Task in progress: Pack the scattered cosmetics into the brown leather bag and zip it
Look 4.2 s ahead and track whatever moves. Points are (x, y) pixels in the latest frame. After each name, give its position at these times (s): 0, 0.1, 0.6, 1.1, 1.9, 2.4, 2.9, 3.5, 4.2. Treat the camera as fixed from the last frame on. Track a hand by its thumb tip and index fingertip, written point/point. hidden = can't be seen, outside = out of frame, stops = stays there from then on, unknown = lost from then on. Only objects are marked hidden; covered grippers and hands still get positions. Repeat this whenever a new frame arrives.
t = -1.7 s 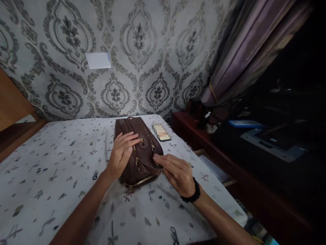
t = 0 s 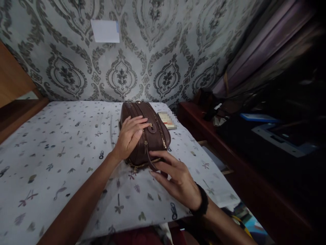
brown leather bag: (145, 133) (145, 134) (146, 133) (146, 134) (147, 134) (147, 135) (148, 134) (147, 135) (152, 135)
right hand: (151, 170)/(151, 171) (152, 169)/(152, 172) (151, 175)/(155, 183) (154, 178)/(159, 186) (166, 167)/(166, 172) (151, 182)/(150, 182) (147, 179)/(151, 187) (156, 175)/(153, 176) (176, 178)/(173, 163)

